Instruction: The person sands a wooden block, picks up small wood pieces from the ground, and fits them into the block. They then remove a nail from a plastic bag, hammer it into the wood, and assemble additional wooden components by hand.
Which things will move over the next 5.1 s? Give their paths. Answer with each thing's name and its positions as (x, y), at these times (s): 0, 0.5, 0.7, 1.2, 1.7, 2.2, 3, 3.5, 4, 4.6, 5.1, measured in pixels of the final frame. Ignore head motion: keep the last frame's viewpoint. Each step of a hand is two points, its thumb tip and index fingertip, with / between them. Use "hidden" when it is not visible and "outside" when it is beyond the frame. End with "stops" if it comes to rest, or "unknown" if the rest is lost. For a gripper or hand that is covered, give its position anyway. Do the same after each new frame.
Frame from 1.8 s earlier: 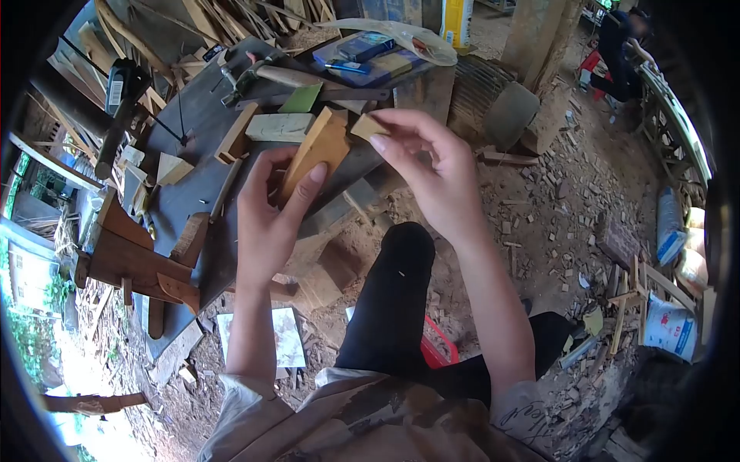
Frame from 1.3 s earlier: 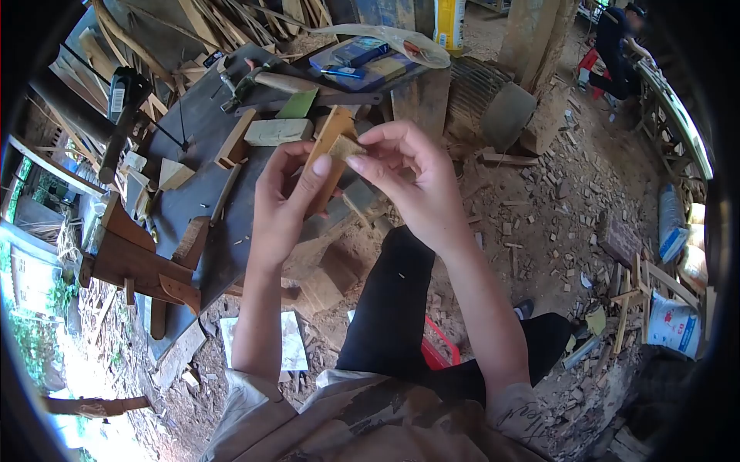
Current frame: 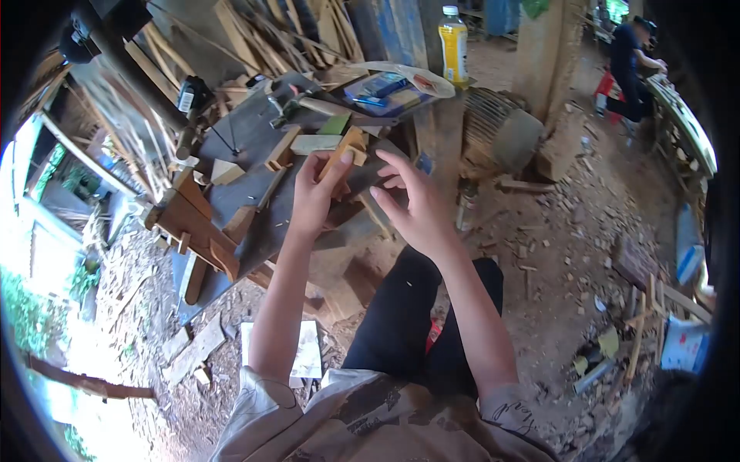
long yellowish wooden block: (342, 156) (325, 156) (322, 157) (336, 156) (349, 159) (340, 155) (347, 163) (348, 166) (336, 169) stops
small wood piece: (356, 156) (346, 146) (343, 148) (350, 150) (353, 161) (348, 157) (350, 166) (350, 168) (328, 175) stops
left hand: (345, 154)/(340, 159) (335, 144)/(335, 153) (332, 147)/(333, 155) (339, 148)/(340, 155) (346, 160)/(342, 164) (344, 160)/(330, 157) (347, 166)/(335, 162) (348, 169)/(333, 164) (329, 180)/(314, 162) stops
right hand: (373, 191)/(383, 153) (385, 200)/(386, 160) (384, 200)/(381, 166) (378, 199)/(372, 175) (367, 202)/(366, 176) (369, 201)/(367, 175) (373, 196)/(367, 176) stops

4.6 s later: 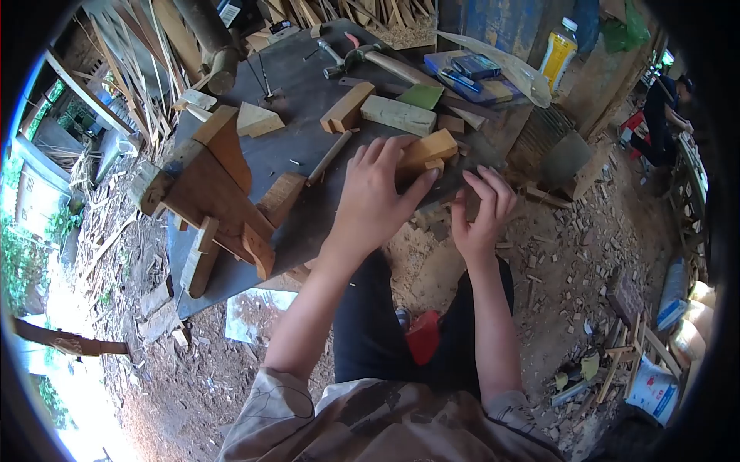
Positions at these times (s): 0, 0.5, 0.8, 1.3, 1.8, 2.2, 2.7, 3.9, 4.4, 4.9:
translucent plastic bag of nails: hidden hidden hidden hidden hidden hidden hidden (496, 194) (387, 111) (341, 118)
left hand: (432, 175)/(409, 142) (431, 176)/(409, 142) (434, 177)/(412, 142) (431, 177)/(413, 143) (435, 176)/(418, 143) (438, 180)/(418, 141) (437, 172)/(410, 120) (480, 210)/(470, 192) (363, 166)/(348, 138) (432, 322)/(432, 311)
right hand: (464, 192)/(465, 173) (465, 192)/(465, 173) (464, 194)/(466, 174) (460, 192)/(466, 173) (461, 202)/(470, 176) (460, 209)/(471, 177) (614, 244)/(608, 222) (530, 196)/(480, 167) (390, 153)/(393, 129) (549, 292)/(550, 284)

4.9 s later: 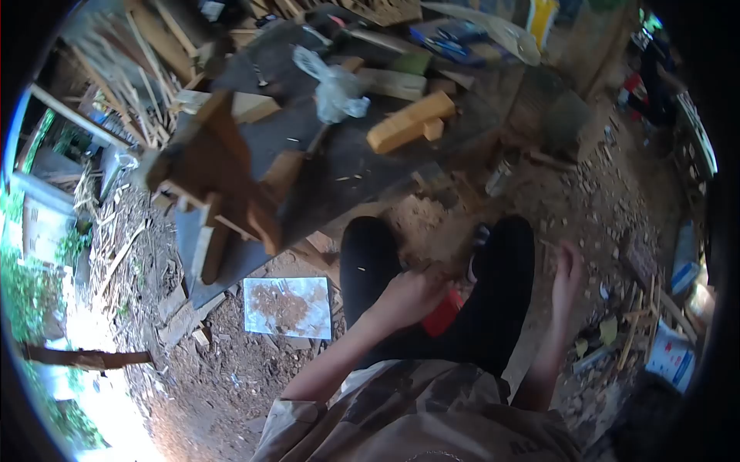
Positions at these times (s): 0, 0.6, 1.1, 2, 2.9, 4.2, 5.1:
red plastic stool: (442, 312) (440, 303) (472, 305) (440, 318) stops
brown wooden frame assembly: (214, 167) (214, 167) (214, 167) (214, 167) (214, 167) (214, 167) (222, 142)
left hand: (446, 286)/(445, 275) (462, 310)/(431, 301) (481, 290)/(467, 287) (408, 274)/(405, 266) (336, 302)/(321, 288) (411, 278)/(415, 264) (256, 200)/(226, 196)
right hand: (561, 250)/(561, 242) (487, 304)/(481, 307) (527, 332)/(524, 329) (532, 226)/(535, 211) (513, 207)/(516, 194) (499, 208)/(502, 190) (341, 127)/(328, 102)

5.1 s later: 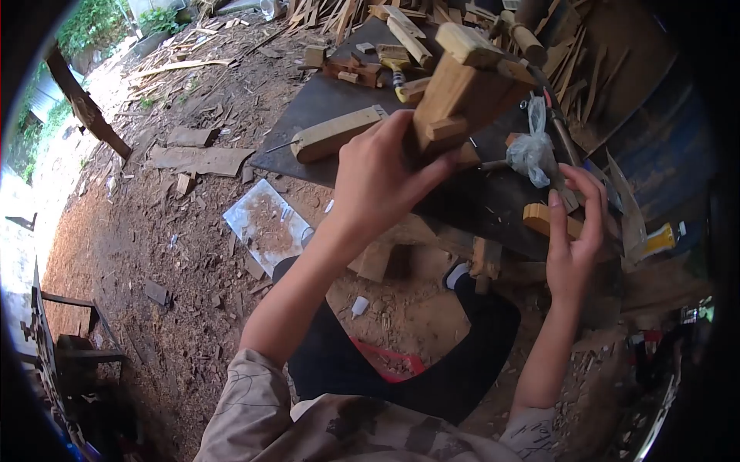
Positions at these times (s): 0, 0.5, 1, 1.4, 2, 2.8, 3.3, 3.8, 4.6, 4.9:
translucent plastic bag of nails: (532, 152) (532, 152) (532, 152) (532, 152) (541, 131) (526, 112) (518, 123) (519, 130) stops
brown wooden frame assembly: (468, 92) (329, 12) (339, 41) stops
left hand: (448, 159)/(419, 125) (341, 45)/(319, 28) (336, 79)/(319, 56) (340, 104)/(322, 74) (529, 119)/(526, 111) (500, 104)/(497, 96) (520, 130)/(513, 107) (518, 126)/(510, 112) (509, 133)/(500, 119) (508, 133)/(503, 122)
right hand: (556, 193)/(564, 171) (536, 173)/(544, 142) (567, 185)/(580, 156) (554, 147)/(557, 139) (562, 128)/(562, 126) (559, 114)/(560, 112) (534, 137)/(530, 117) (533, 124)/(532, 118) (523, 136)/(525, 131) (526, 131)/(531, 133)

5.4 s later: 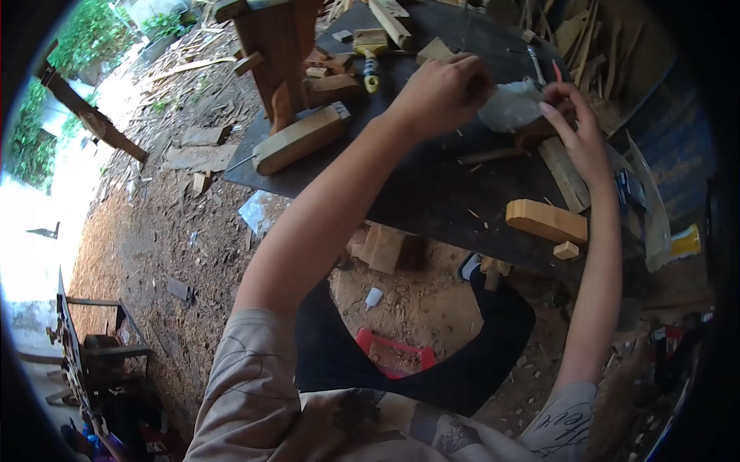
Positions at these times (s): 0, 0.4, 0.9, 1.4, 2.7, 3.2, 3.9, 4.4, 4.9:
translucent plastic bag of nails: (512, 106) (511, 119) (512, 106) (530, 92) (521, 101) (516, 109) (525, 129) (523, 119) (526, 130)
left hand: (492, 95)/(487, 79) (502, 109)/(497, 97) (505, 92)/(498, 77) (500, 71)/(485, 60) (494, 59)/(505, 68) (511, 79)/(500, 85) (516, 159)/(519, 90) (520, 159)/(518, 87) (513, 137)/(493, 128)
right hand: (545, 105)/(545, 96) (528, 118)/(530, 108) (545, 105)/(540, 95) (582, 99)/(573, 97) (534, 116)/(553, 95) (527, 131)/(534, 100) (524, 123)/(525, 106) (507, 142)/(519, 100) (511, 150)/(517, 104)

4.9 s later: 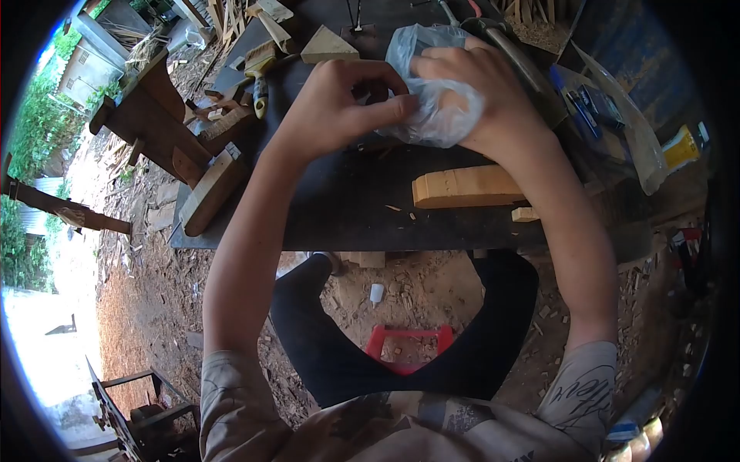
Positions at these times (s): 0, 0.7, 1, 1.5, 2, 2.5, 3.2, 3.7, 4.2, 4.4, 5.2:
translucent plastic bag of nails: (430, 87) (426, 75) (416, 81) (392, 55) (407, 51) (379, 60) (382, 69) (377, 77) (379, 97) stops
small metal nail: hidden hidden hidden hidden hidden hidden hidden hidden (370, 48) (385, 56) (396, 70)
left hand: (409, 103)/(390, 100) (415, 77)/(370, 47) (364, 60)/(340, 35) (344, 68)/(328, 43) (381, 108)/(391, 75) (348, 91)/(337, 65) (356, 85)/(350, 75) (356, 69)/(343, 62) (358, 50)/(357, 52) (381, 63)/(377, 43) (387, 59)/(378, 39)
right hand: (428, 114)/(408, 61) (434, 119)/(404, 34) (428, 126)/(394, 46) (424, 98)/outside (403, 117)/(399, 72) (394, 137)/(408, 88) (390, 155)/(387, 116) (393, 158)/(390, 109) (395, 89)/(391, 66) (396, 70)/(392, 34) (401, 86)/(402, 74)

